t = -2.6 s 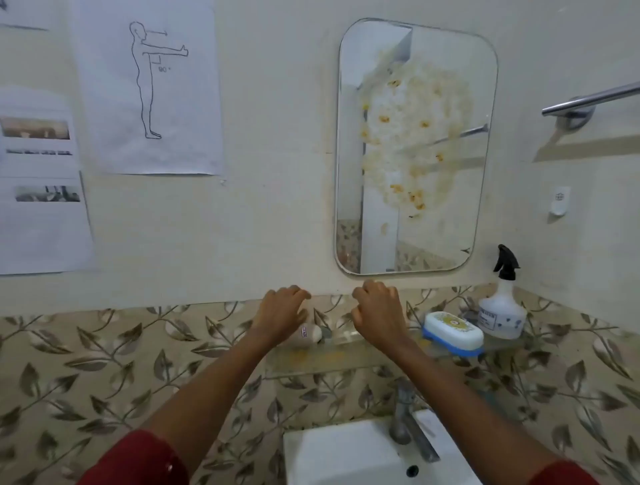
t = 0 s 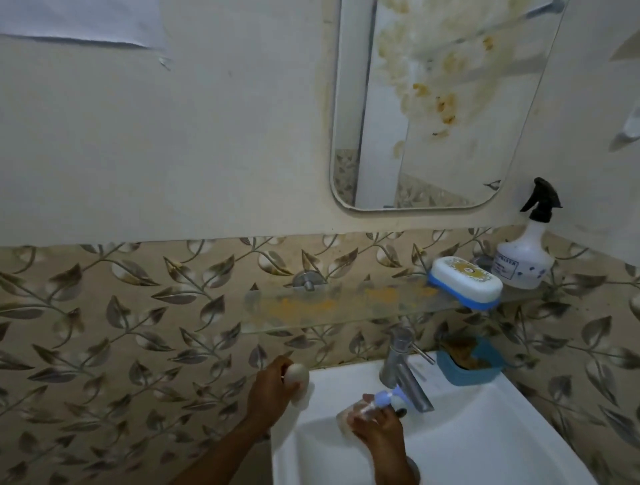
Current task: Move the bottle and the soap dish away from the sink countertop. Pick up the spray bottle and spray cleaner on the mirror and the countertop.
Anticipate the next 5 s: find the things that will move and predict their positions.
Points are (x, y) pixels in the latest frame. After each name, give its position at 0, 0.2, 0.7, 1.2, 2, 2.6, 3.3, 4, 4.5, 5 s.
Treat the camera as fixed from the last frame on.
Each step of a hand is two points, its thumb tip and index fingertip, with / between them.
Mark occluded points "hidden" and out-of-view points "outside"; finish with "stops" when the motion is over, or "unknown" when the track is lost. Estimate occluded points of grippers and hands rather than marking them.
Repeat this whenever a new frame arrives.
small clear bottle with blue pump: (368, 409) (352, 385) (335, 375) (335, 377) (334, 380) (334, 380) (334, 380) (334, 380) (334, 380) hidden
white and blue soap dish: (465, 282) (465, 282) (465, 282) (465, 282) (457, 278) (457, 282) (368, 378) (360, 379) (355, 387) hidden
left hand: (296, 381)/(294, 373) (293, 381)/(294, 375) (301, 387)/(298, 373) (303, 388)/(296, 364) (337, 339)/(342, 341) (332, 336)/(336, 340) (320, 346)/(322, 347) (335, 367)/(346, 363) (358, 255)/(366, 254) (379, 230)/(389, 234)
right hand: (350, 424)/(357, 402) (343, 399)/(352, 379) (330, 379)/(335, 371) (332, 394)/(345, 372) (453, 279)/(481, 259) (444, 290)/(475, 266) (355, 386)/(386, 373) (373, 395)/(386, 382) (495, 313)/(489, 324) (527, 220)/(552, 215)

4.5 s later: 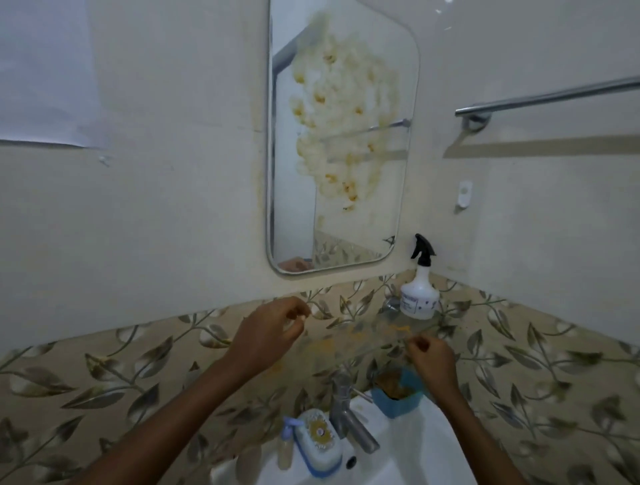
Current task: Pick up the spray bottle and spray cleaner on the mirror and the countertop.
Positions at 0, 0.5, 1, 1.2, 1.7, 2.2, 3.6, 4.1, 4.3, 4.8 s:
white spray bottle with black trigger: (420, 290) (418, 290) (432, 270) (444, 270) (419, 264) (410, 214) (457, 236) (451, 275) (449, 286) (415, 281)
left hand: (303, 317)/(309, 315) (315, 290)/(324, 293) (315, 259)/(325, 253) (304, 227)/(313, 226) (269, 149)/(274, 123) (268, 146)/(264, 123) stops
right hand: (411, 344)/(408, 355) (416, 265)/(431, 260) (429, 228)/(435, 233) (439, 216)/(439, 217) (400, 201)/(391, 200) (395, 144)/(386, 150) (439, 173)/(428, 182) (433, 220)/(426, 228) (425, 232)/(415, 240) (386, 231)/(377, 240)

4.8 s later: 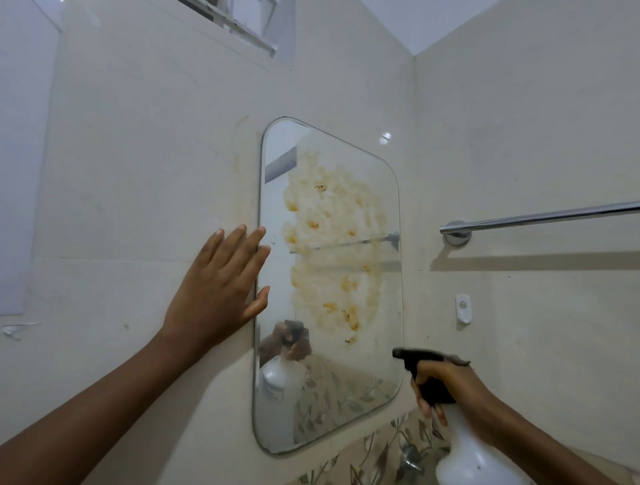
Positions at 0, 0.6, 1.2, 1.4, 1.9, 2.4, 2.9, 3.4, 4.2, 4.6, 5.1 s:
white spray bottle with black trigger: (470, 452) (439, 265) (455, 346) (467, 354) (473, 433) (487, 479) outside outside outside outside outside
left hand: (263, 285)/(253, 251) (265, 286)/(254, 252) (264, 285)/(254, 252) (263, 285)/(254, 252) (262, 285)/(254, 251) (260, 286)/(254, 250) (252, 311)/(253, 288) outside outside outside outside
right hand: (415, 378)/(408, 394) (410, 202)/(399, 209) (418, 273)/(411, 280) (448, 295)/(434, 297) (428, 359)/(419, 369) (444, 413)/(414, 400) (439, 447)/(401, 424) outside outside outside outside

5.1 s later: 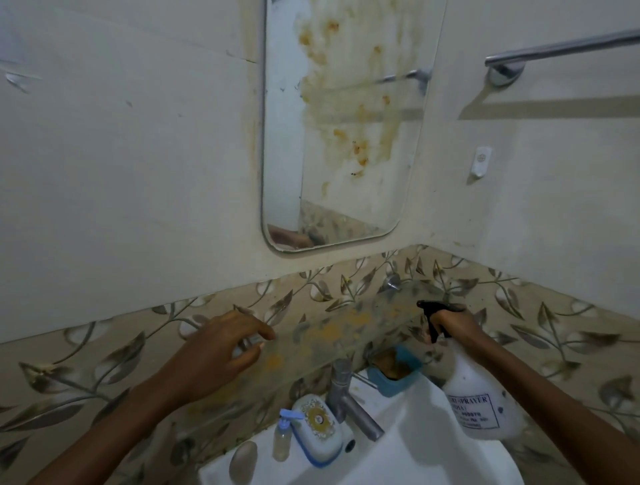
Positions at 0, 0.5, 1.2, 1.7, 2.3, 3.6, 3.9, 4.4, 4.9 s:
white spray bottle with black trigger: (473, 386) (477, 366) (413, 422) outside outside (376, 383) (371, 378) stops
brown cloth: (390, 365) (390, 365) (390, 365) (390, 365) (390, 365) (390, 365) (390, 365) (390, 365) (403, 356)
left hand: (261, 342)/(275, 338) (258, 346)/(270, 341) (191, 367)/(207, 359) (218, 366)/(235, 355) outside/(411, 477) (335, 384)/(350, 376) (331, 379)/(343, 371) (352, 387)/(366, 379) (364, 398)/(380, 394)
right hand: (440, 330)/(421, 314) (454, 316)/(442, 310) (364, 358)/(364, 366) (285, 431)/(284, 427) (387, 433)/(391, 432) (383, 355)/(381, 359) (373, 350)/(370, 354) (400, 357)/(399, 364) (378, 356)/(380, 363)

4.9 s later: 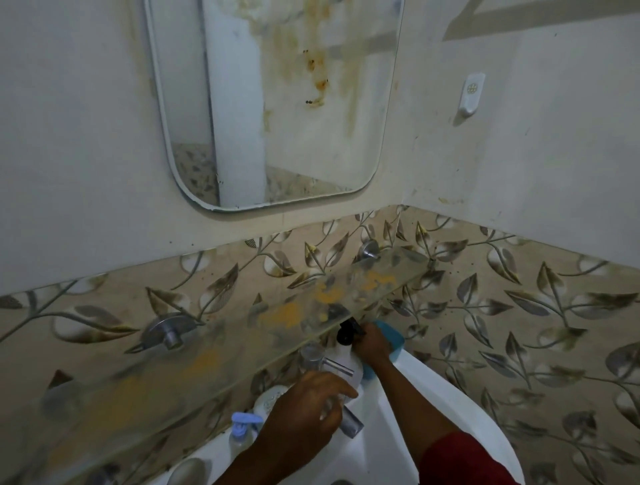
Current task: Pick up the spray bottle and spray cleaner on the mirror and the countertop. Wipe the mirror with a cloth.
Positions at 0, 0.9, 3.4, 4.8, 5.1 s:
brown cloth: (385, 336) (425, 306) (253, 141) (282, 43) (208, 12)
left hand: (337, 392)/(356, 387) (443, 322)/(422, 256) outside outside outside
right hand: (357, 335)/(359, 343) (451, 298)/(440, 284) (195, 151)/(225, 103) (236, 24)/outside (122, 14)/outside

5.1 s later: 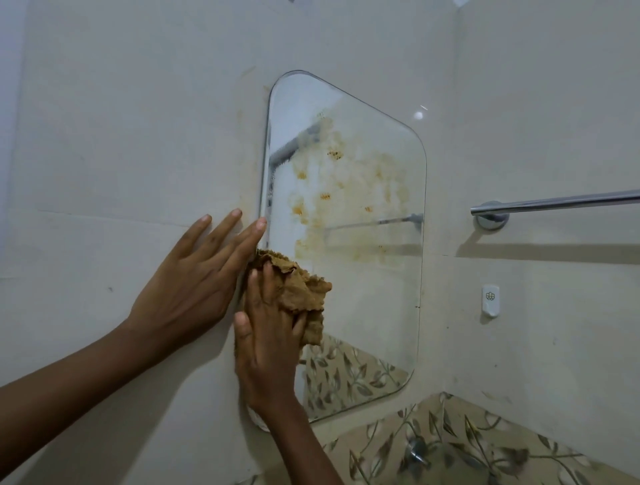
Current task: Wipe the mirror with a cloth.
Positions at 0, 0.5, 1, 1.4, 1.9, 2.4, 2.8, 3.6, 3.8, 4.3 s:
brown cloth: (293, 296) (382, 270) (402, 335) (312, 335) (309, 204) (384, 194) (412, 254) (307, 183) (309, 133) (363, 119)
left hand: (232, 264)/(257, 223) (233, 267)/(261, 229) (234, 269)/(259, 229) (232, 269)/(259, 229) (241, 242)/(255, 193) (268, 193)/(266, 148) (267, 190)/(265, 146) (257, 175)/(264, 126) (255, 171)/(261, 122) (269, 192)/(265, 143)
right hand: (242, 309)/(255, 267) (360, 253)/(384, 234) (388, 327)/(409, 312) (270, 353)/(293, 310) (264, 212)/(285, 171) (363, 177)/(384, 160) (398, 238)/(418, 228) (264, 199)/(277, 157) (268, 144)/(278, 100) (339, 112)/(353, 81)

